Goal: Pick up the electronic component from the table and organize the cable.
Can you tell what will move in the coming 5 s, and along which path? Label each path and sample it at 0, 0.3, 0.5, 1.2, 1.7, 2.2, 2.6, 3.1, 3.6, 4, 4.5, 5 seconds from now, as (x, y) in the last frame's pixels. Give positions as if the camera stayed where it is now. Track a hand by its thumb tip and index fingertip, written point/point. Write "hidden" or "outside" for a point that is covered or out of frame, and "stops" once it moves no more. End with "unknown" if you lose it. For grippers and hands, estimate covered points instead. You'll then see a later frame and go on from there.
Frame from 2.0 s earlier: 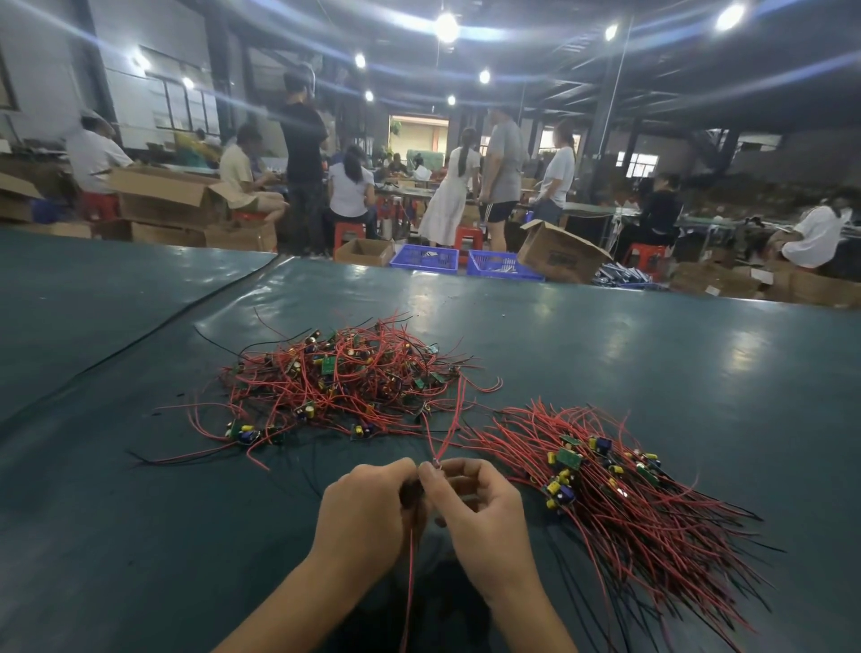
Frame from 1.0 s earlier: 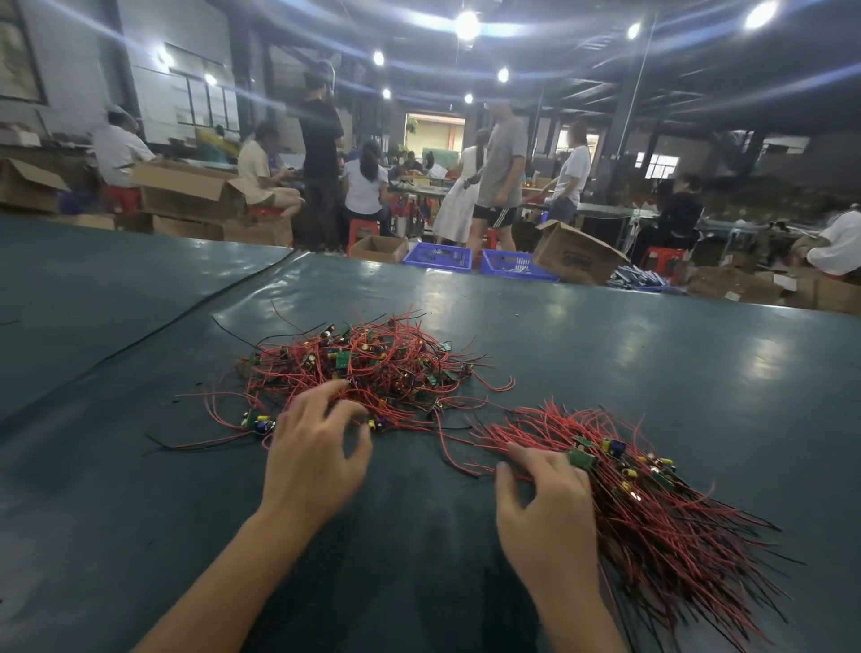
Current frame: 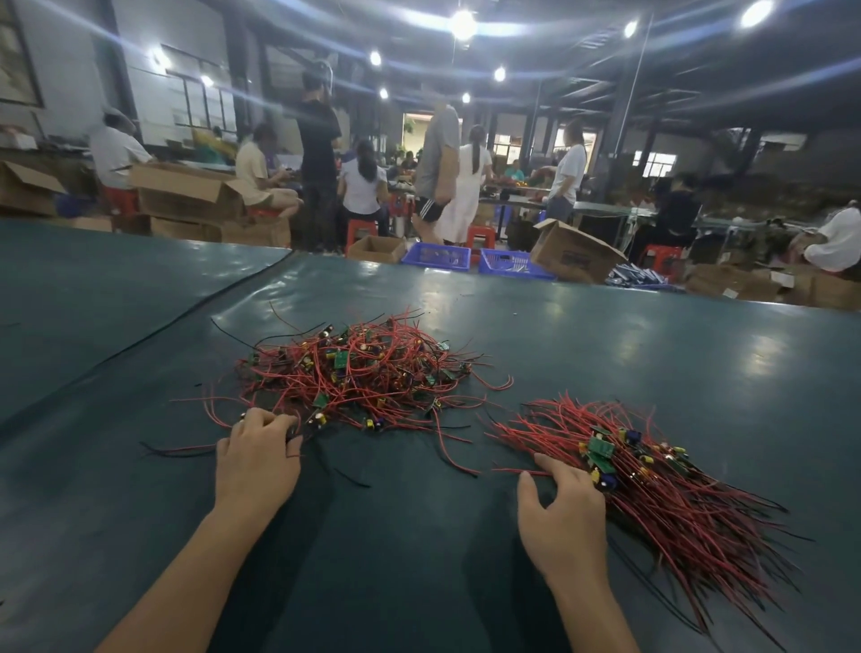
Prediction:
small circuit board with red and black wires: hidden hidden (451, 462) (463, 481) (462, 471) (451, 471) (449, 474) (453, 474) (425, 452) (400, 423) (379, 419) (442, 484)
left hand: (295, 435)/(288, 420) (376, 416)/(373, 400) (443, 469)/(447, 448) (452, 461)/(446, 515) (443, 455)/(461, 467) (470, 467)/(467, 503) (459, 458)/(455, 508) (464, 461)/(458, 510) (432, 431)/(443, 473) (402, 415)/(416, 432) (375, 390)/(393, 433) (446, 442)/(445, 510)
right hand: (525, 473)/(536, 453) (476, 465)/(476, 454) (466, 449)/(446, 465) (478, 454)/(465, 459) (486, 449)/(472, 461) (469, 455)/(445, 462) (548, 450)/(529, 448) (459, 454)/(438, 471) (545, 438)/(522, 443) (514, 435)/(514, 433) (437, 460)/(432, 465) (436, 460)/(427, 486)

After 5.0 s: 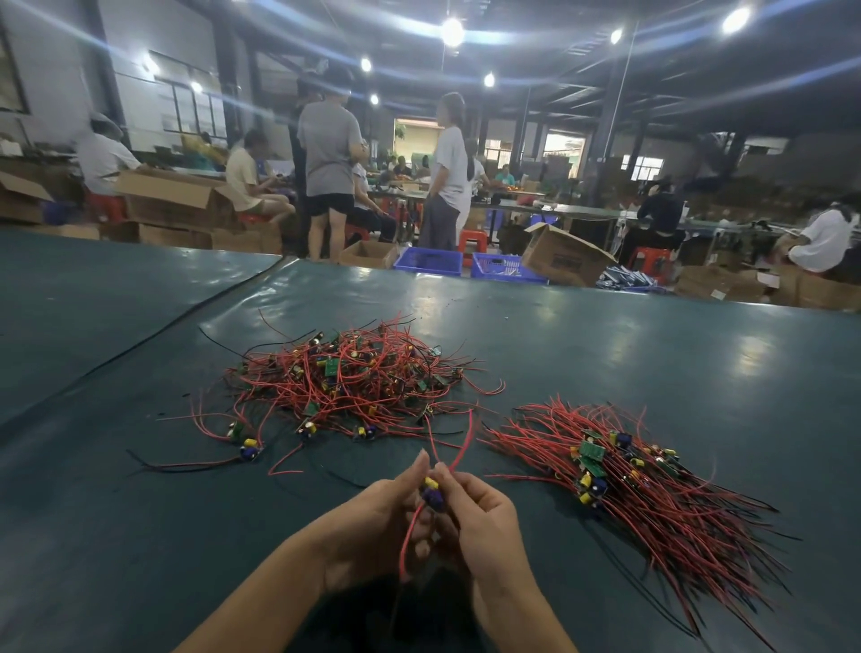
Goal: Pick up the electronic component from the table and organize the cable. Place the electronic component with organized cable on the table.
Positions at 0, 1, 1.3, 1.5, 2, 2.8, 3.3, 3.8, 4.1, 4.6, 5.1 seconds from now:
small circuit board with red and black wires: (433, 493) (445, 482) (434, 467) (441, 479) (442, 489) hidden hidden (549, 493) stops
small circuit board with red and black wires: (249, 450) (249, 450) (249, 450) (249, 450) (249, 450) (294, 440) (320, 435) (426, 488) (428, 489) (456, 483) (435, 470)
left hand: (437, 450)/(437, 518) (460, 476)/(445, 525) (448, 455)/(438, 512) (458, 473)/(443, 525) (454, 461)/(468, 507) (304, 438)/(280, 422) (335, 434)/(331, 376) (434, 492)/(451, 428) (428, 483)/(441, 445) (451, 474)/(429, 528) (423, 460)/(433, 469)
right hand: (427, 468)/(419, 495) (530, 446)/(517, 452) (495, 440)/(476, 469) (459, 451)/(437, 461) (443, 457)/(404, 510) (577, 459)/(551, 464) (546, 452)/(521, 460) (427, 481)/(414, 489) (427, 481)/(413, 489) (472, 463)/(453, 469) (470, 463)/(452, 480)

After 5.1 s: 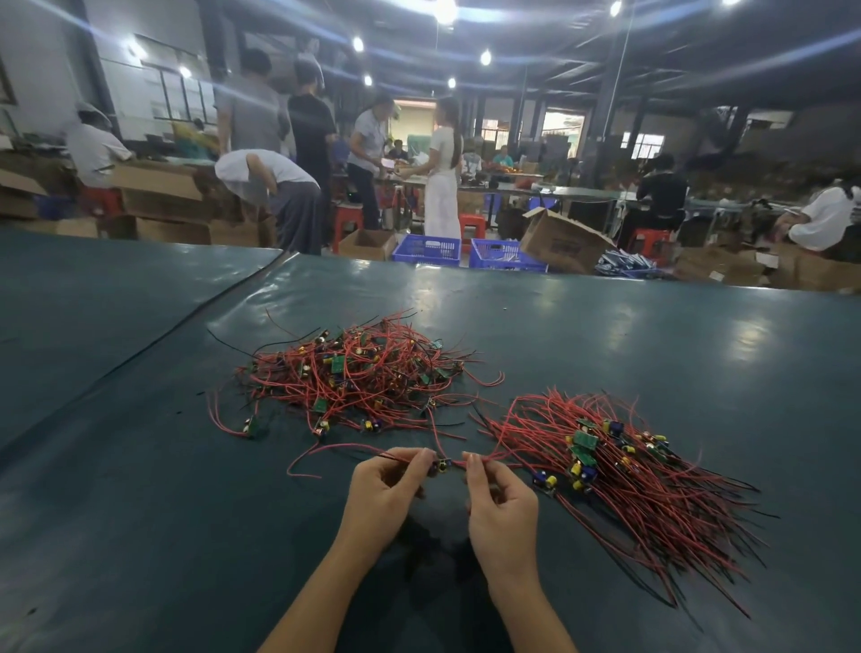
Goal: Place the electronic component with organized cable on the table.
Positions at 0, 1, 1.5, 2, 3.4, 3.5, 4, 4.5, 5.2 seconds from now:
small circuit board with red and black wires: (440, 464) (436, 450) (453, 458) (397, 417) (472, 486) (454, 471) (416, 456) (439, 466) (504, 458)
left hand: (428, 453)/(437, 461) (436, 450)/(437, 470) (450, 461)/(448, 471) (383, 414)/(409, 441) (492, 507)/(487, 463) (464, 468)/(472, 465) (408, 441)/(427, 472) (430, 447)/(452, 484) (420, 446)/(451, 507)
right hand: (472, 455)/(455, 472) (536, 429)/(534, 443) (471, 443)/(461, 453) (504, 432)/(490, 434) (495, 448)/(478, 458) (483, 449)/(467, 459) (504, 438)/(480, 457) (521, 441)/(505, 444) (519, 444)/(478, 476)

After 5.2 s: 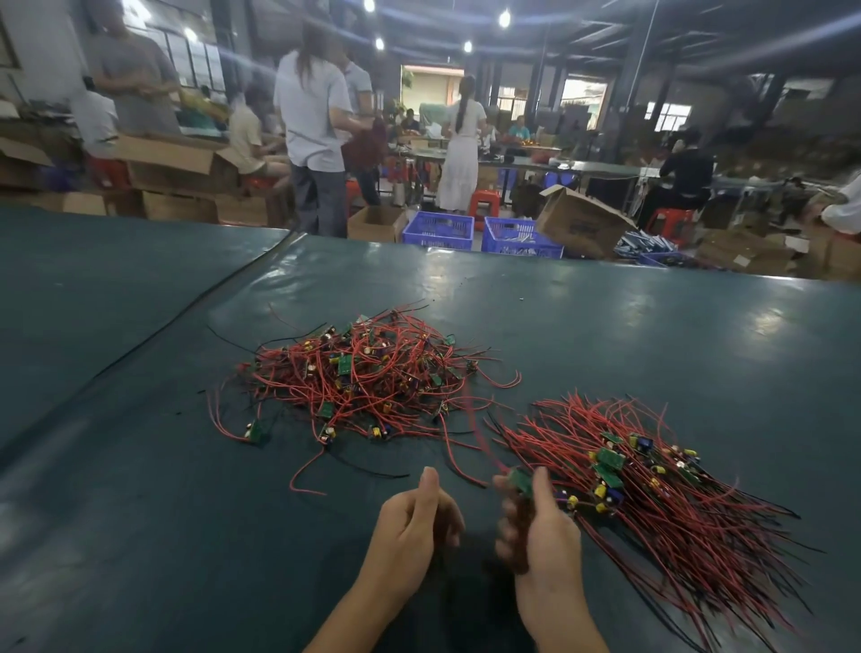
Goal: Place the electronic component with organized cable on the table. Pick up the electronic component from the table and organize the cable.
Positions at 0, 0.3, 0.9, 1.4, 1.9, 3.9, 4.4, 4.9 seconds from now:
small circuit board with red and black wires: (522, 482) (554, 448) (542, 453) (531, 457) stops
small circuit board with red and black wires: (327, 435) (327, 435) (338, 440) (347, 445) (447, 452) (459, 462) (455, 464) (462, 479)
left hand: (430, 468)/(463, 535) (433, 469)/(469, 533) (377, 430)/(359, 394) (346, 440)/(340, 431) (437, 460)/(442, 428) (442, 467)/(436, 449) (446, 472)/(451, 464) (460, 474)/(469, 480)
right hand: (539, 465)/(493, 499) (550, 464)/(528, 450) (520, 459)/(529, 428) (501, 464)/(497, 442) (453, 476)/(454, 457) unknown

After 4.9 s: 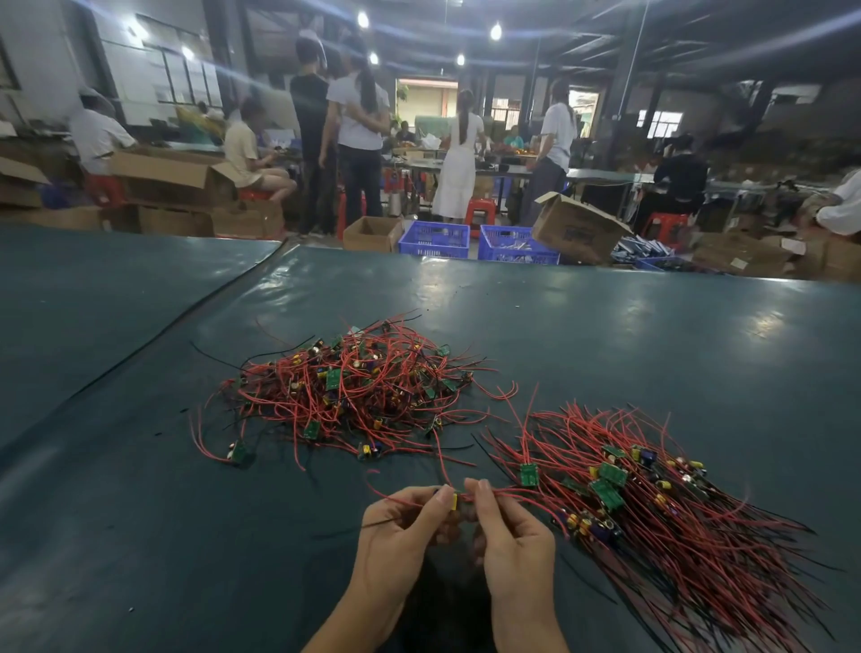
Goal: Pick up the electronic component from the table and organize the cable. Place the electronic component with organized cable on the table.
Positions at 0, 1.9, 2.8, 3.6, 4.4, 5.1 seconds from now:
small circuit board with red and black wires: (455, 501) (437, 548) (461, 526) (411, 499) (432, 532) hidden
small circuit board with red and black wires: (237, 452) (237, 452) (237, 452) (237, 452) (237, 452) (291, 451)
right hand: (491, 480)/(477, 489) (429, 505)/(430, 525) (469, 494)/(463, 522) (507, 477)/(477, 499) (442, 503)/(434, 576) (582, 475)/(549, 468)

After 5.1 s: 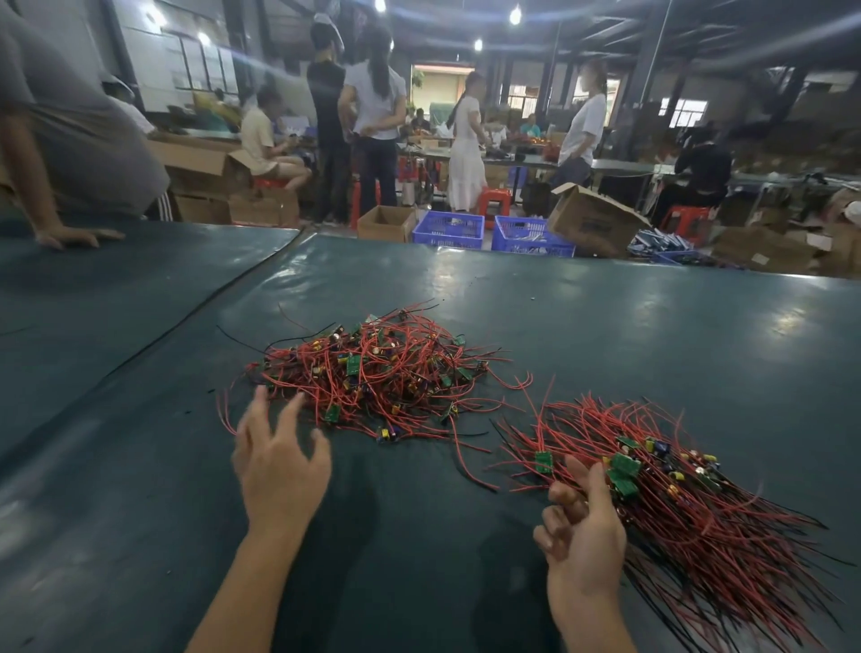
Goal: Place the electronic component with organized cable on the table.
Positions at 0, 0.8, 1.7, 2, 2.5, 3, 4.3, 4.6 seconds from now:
small circuit board with red and black wires: (320, 432) (389, 430) (465, 483) (484, 477) (475, 492) (482, 490) (428, 455) (424, 462)
left hand: (317, 432)/(298, 395) (397, 441)/(391, 408) (455, 473)/(443, 457) (434, 465)/(433, 445) (478, 489)/(479, 486) (483, 484)/(484, 521) (421, 441)/(436, 464) (425, 437)/(434, 477)
right hand: (596, 462)/(563, 455) (532, 460)/(501, 464) (480, 476)/(464, 485) (499, 471)/(486, 480) (476, 477)/(476, 496) (484, 471)/(466, 481) (544, 456)/(505, 463) (535, 458)/(482, 463)

